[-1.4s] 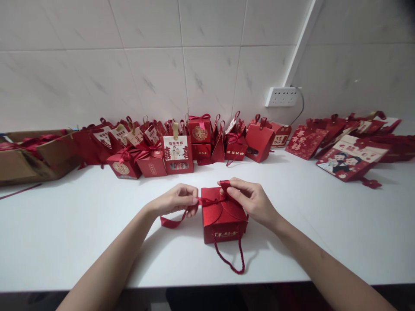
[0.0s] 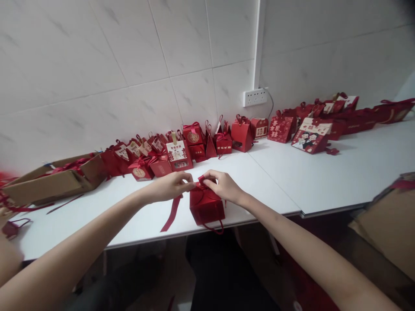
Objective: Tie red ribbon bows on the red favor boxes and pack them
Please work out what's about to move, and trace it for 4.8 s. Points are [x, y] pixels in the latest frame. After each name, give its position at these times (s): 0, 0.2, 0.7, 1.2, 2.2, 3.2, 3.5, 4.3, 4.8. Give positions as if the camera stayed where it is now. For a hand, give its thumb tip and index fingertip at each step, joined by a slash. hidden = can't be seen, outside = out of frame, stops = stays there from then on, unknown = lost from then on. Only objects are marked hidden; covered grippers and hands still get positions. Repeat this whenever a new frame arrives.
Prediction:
left hand: [200, 185]/[190, 190] [197, 188]/[186, 194] [193, 191]/[183, 196] [190, 185]/[191, 187] [196, 177]/[194, 179] [202, 190]/[200, 196] [200, 186]/[201, 195] [198, 185]/[201, 195] [190, 188]/[189, 194]
right hand: [205, 180]/[201, 181] [201, 182]/[197, 183] [201, 184]/[200, 179] [200, 184]/[196, 181] [200, 188]/[195, 188] [201, 185]/[200, 187] [202, 184]/[200, 186] [204, 189]/[204, 191] [210, 188]/[208, 192]

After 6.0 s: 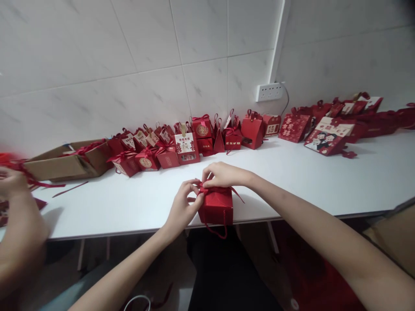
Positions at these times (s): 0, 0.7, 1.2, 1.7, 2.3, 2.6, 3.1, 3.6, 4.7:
left hand: [202, 192]/[199, 196] [199, 196]/[212, 189] [199, 197]/[212, 186] [203, 197]/[216, 185] [201, 192]/[198, 202] [199, 192]/[196, 203] [200, 193]/[197, 205] [201, 193]/[198, 205] [203, 192]/[199, 201]
right hand: [205, 186]/[204, 186] [230, 194]/[233, 192] [219, 170]/[217, 172] [223, 180]/[224, 175] [225, 185]/[235, 195] [228, 182]/[239, 196] [230, 184]/[239, 197] [235, 176]/[242, 186] [210, 181]/[221, 183]

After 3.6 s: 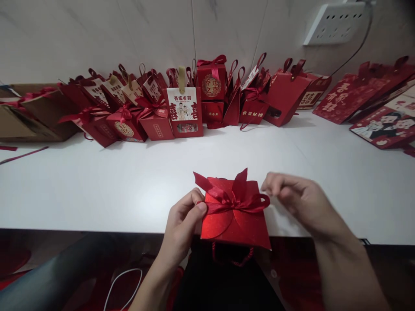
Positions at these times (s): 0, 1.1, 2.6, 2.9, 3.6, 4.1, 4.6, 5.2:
shiny red favor box with ribbon bow and cord handles: [234, 214] [234, 214] [206, 206] [218, 219] [227, 231] [232, 227] [229, 225] [273, 259]
left hand: [205, 200]/[197, 216] [207, 198]/[200, 209] [183, 217]/[163, 193] [161, 191]/[165, 173] [189, 226]/[183, 232] [201, 235]/[203, 258] [220, 280]/[229, 294] [207, 277]/[208, 260]
right hand: [271, 182]/[274, 196] [219, 179]/[235, 181] [267, 208]/[255, 198] [246, 265]/[253, 201] [221, 262]/[264, 209] [240, 258]/[263, 194] [242, 259]/[270, 189] [285, 288]/[321, 216]

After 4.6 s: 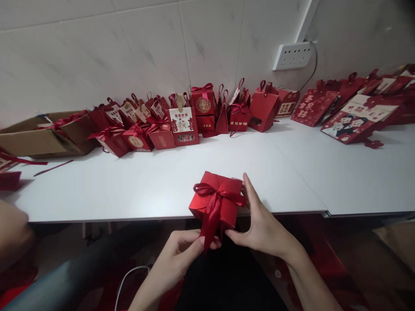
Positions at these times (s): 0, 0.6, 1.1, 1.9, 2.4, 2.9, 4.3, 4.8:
shiny red favor box with ribbon bow and cord handles: [217, 201] [244, 215] [256, 225] [255, 227] [259, 242] [260, 247] [264, 243] [269, 250]
left hand: [210, 234]/[218, 249] [198, 218]/[198, 209] [220, 216]/[219, 210] [212, 223]/[220, 220] [221, 243]/[239, 245] [228, 233]/[226, 237] [251, 265]/[261, 268] outside
right hand: [229, 227]/[245, 174] [256, 238]/[269, 181] [262, 246]/[286, 188] [264, 250]/[287, 195] [272, 267]/[278, 197] [275, 271]/[276, 199] [276, 268]/[276, 199] [279, 274]/[282, 201]

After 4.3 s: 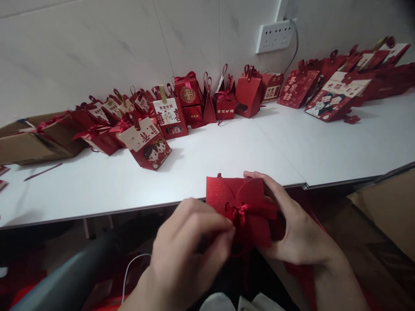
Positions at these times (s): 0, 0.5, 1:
left hand: [222, 227]/[229, 227] [251, 260]/[264, 260] [251, 267]/[265, 264]

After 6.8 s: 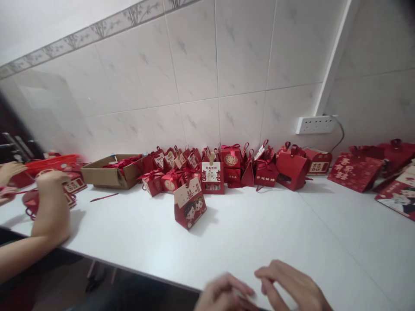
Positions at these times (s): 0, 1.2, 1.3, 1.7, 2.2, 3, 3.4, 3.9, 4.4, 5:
red favor box with cartoon couple and cream flap: [190, 205] [248, 216] [248, 222] [249, 219] [248, 223] stops
left hand: [215, 256]/[220, 253] [245, 194]/[244, 200] [246, 196]/[245, 200] [249, 198]/[248, 200] [249, 198]/[246, 204] [248, 197]/[246, 204] [248, 198]/[246, 205] [248, 200]/[244, 207] [249, 198]/[247, 204] [248, 197]/[247, 203]
right hand: [270, 268]/[261, 272] [254, 198]/[254, 194] [253, 197]/[254, 195] [255, 198]/[255, 196] [255, 198]/[255, 197] stops

